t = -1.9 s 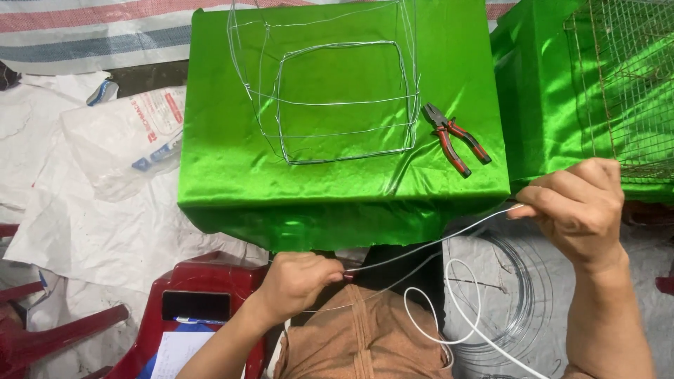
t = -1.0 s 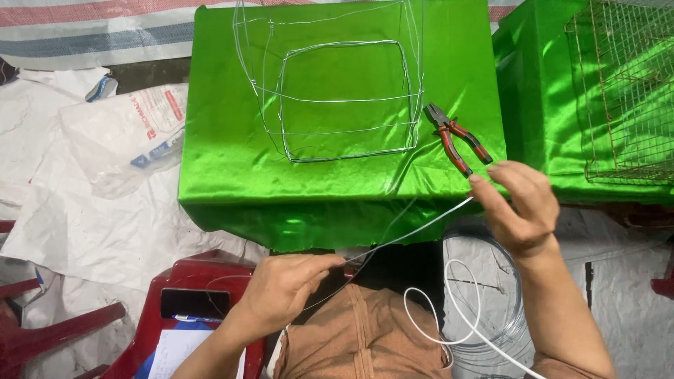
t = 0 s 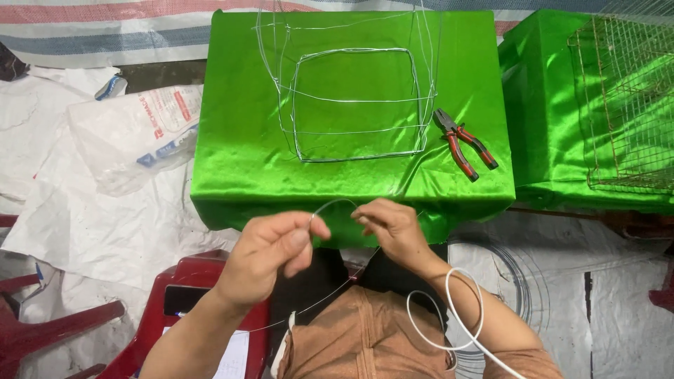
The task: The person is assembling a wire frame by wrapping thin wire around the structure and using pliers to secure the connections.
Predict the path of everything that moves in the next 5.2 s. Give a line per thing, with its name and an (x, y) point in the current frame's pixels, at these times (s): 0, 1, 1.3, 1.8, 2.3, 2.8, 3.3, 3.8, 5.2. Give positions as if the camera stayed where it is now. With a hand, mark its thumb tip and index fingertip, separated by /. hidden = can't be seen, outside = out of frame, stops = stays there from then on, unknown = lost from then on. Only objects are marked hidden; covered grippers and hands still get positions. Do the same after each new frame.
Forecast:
box-shaped wire frame: (350, 84) (350, 84) (350, 84) (350, 84) (350, 84) (350, 84) (353, 78) (354, 39) (350, 21)
long thin wire strand: (332, 202) (370, 226) (380, 214) (357, 196) (354, 193) (360, 202) (396, 228) (390, 224) (341, 203)
left hand: (302, 231)/(327, 232) (372, 241)/(380, 247) (378, 229)/(392, 223) (345, 209)/(359, 204) (348, 210)/(358, 209) (354, 216)/(367, 214) (339, 165)/(343, 160) (338, 116)/(347, 116) (333, 92)/(339, 90)
right hand: (364, 216)/(353, 217) (362, 165)/(357, 161) (356, 143)/(349, 140) (361, 113)/(357, 112) (362, 102)/(350, 118) (362, 113)/(354, 124) (368, 149)/(362, 157) (388, 124)/(380, 128) (370, 75)/(360, 69)

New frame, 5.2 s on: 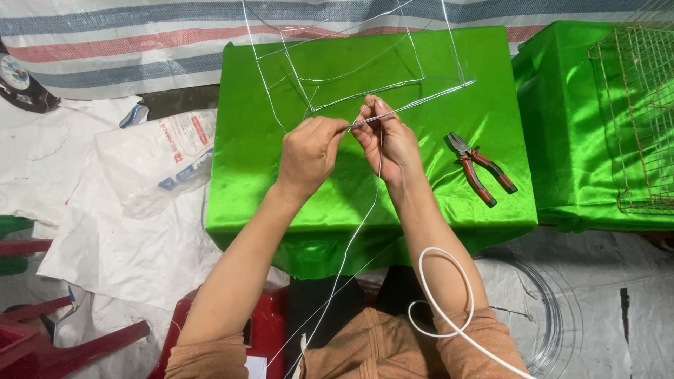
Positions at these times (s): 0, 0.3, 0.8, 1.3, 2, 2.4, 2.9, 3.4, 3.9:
box-shaped wire frame: (356, 61) (360, 64) (360, 66) (363, 68) (372, 57) (365, 60) (365, 35) (365, 33) (372, 35)
long thin wire strand: (355, 234) (355, 238) (358, 243) (352, 244) (347, 223) (357, 236) (373, 216) (353, 169) (361, 164)
left hand: (342, 129)/(348, 127) (345, 128)/(339, 110) (340, 132)/(345, 124) (342, 136)/(345, 131) (343, 89)/(344, 92) (335, 50)/(329, 52) (337, 8)/(346, 4) (324, 19)/outside (331, 17)/outside
right hand: (380, 105)/(369, 99) (374, 106)/(366, 98) (351, 129)/(344, 123) (351, 135)/(348, 135) (370, 65)/(364, 64) (371, 131)/(366, 126) outside outside outside

